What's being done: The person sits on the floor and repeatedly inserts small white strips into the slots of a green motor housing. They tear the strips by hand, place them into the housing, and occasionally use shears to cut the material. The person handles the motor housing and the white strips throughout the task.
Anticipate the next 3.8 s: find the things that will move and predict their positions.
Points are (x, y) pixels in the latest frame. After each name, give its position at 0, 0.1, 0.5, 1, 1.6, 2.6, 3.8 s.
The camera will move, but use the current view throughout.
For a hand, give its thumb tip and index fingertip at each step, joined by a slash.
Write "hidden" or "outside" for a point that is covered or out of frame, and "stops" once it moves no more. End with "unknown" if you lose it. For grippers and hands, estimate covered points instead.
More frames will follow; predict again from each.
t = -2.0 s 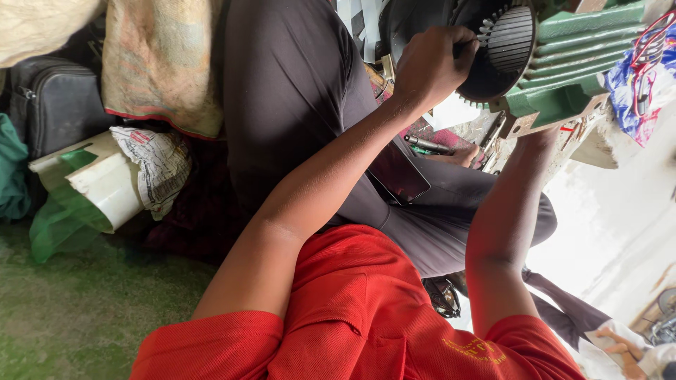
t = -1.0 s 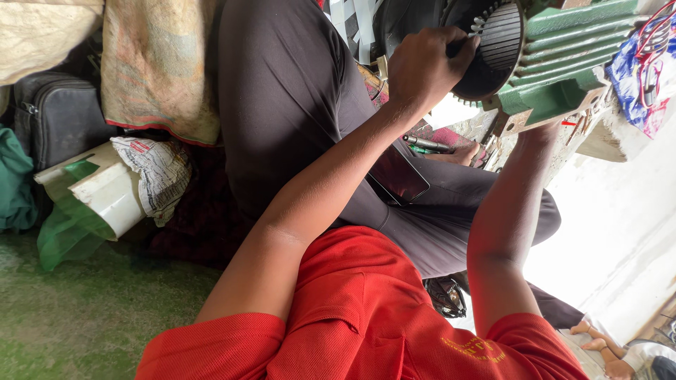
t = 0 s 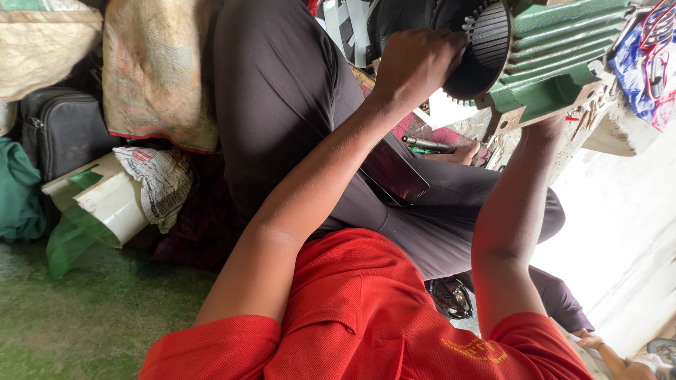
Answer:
green motor housing: (537, 55) (534, 55) (530, 56) (529, 57) (534, 67) (525, 29) (517, 20)
left hand: (462, 44)/(460, 42) (458, 40)/(452, 41) (459, 44)/(456, 47) (460, 51)/(455, 40) (457, 48)/(459, 33) outside (480, 2)/outside
right hand: (562, 72)/(551, 49) (558, 71)/(550, 50) (549, 73)/(546, 51) (553, 71)/(547, 47) (539, 94)/(541, 61) (507, 116)/(520, 98) (508, 90)/(518, 84)

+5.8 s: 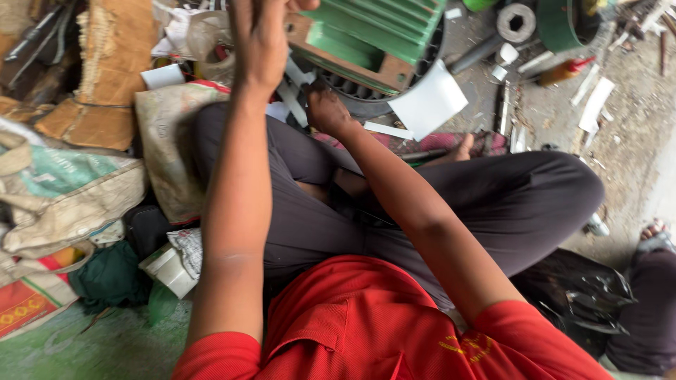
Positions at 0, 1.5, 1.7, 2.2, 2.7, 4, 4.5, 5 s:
white strip: hidden (385, 102) (430, 85) (443, 90) (421, 100) (417, 122) (413, 113) (412, 114)
right hand: (313, 108)/(309, 91) (403, 115)/(400, 109) (444, 95)/(445, 86) (450, 101)/(446, 83) (434, 101)/(432, 99) (450, 95)/(456, 95) (429, 111)/(433, 108) (427, 113)/(432, 106)

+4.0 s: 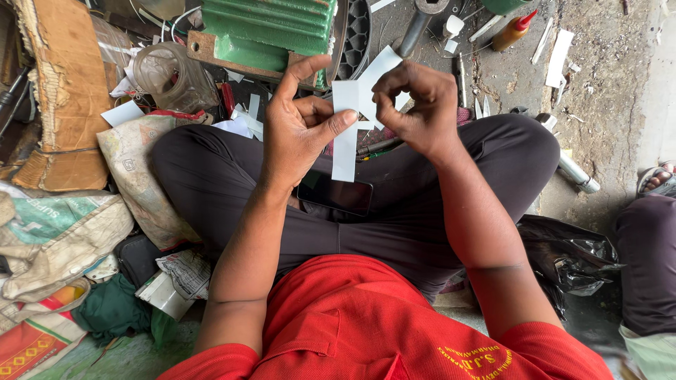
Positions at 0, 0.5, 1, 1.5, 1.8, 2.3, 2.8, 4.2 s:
white strip: (344, 131) (343, 121) (341, 122) (346, 137) (339, 149) (308, 138) (258, 148) (308, 169)
left hand: (352, 114)/(328, 65) (344, 109)/(332, 84) (343, 110)/(327, 80) (349, 119)/(322, 81) (347, 133)/(318, 90) (312, 122)/(289, 92) (258, 135)/(236, 137) (300, 158)/(293, 151)
right hand: (377, 96)/(382, 95) (359, 116)/(361, 112) (356, 118)/(359, 111) (357, 123)/(360, 114) (367, 110)/(369, 106) (366, 125)/(361, 115) (375, 140)/(366, 128) (316, 168)/(318, 163)

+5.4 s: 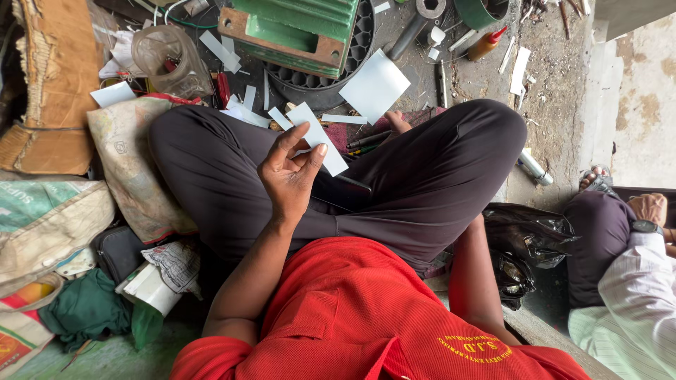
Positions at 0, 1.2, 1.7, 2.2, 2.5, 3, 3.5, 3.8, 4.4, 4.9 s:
white strip: (318, 138) (357, 154) (364, 173) (366, 177) (367, 177) (366, 178) (369, 183) (369, 184) (374, 187) (370, 182)
left hand: (324, 149)/(307, 125) (357, 160)/(346, 139) (361, 171)/(352, 152) (363, 173)/(353, 155) (362, 171)/(352, 157) (351, 166)/(325, 136) (351, 172)/(339, 160) (353, 174)/(343, 155) (360, 175)/(348, 152) (354, 166)/(344, 152)
right hand: (416, 151)/(419, 145) (365, 229)/(393, 170) (367, 235)/(393, 170) (369, 233)/(392, 169) (370, 231)/(392, 169) (366, 231)/(394, 167) (366, 236)/(392, 167) (365, 236)/(391, 165) (366, 235)/(391, 164) (375, 222)/(399, 162)

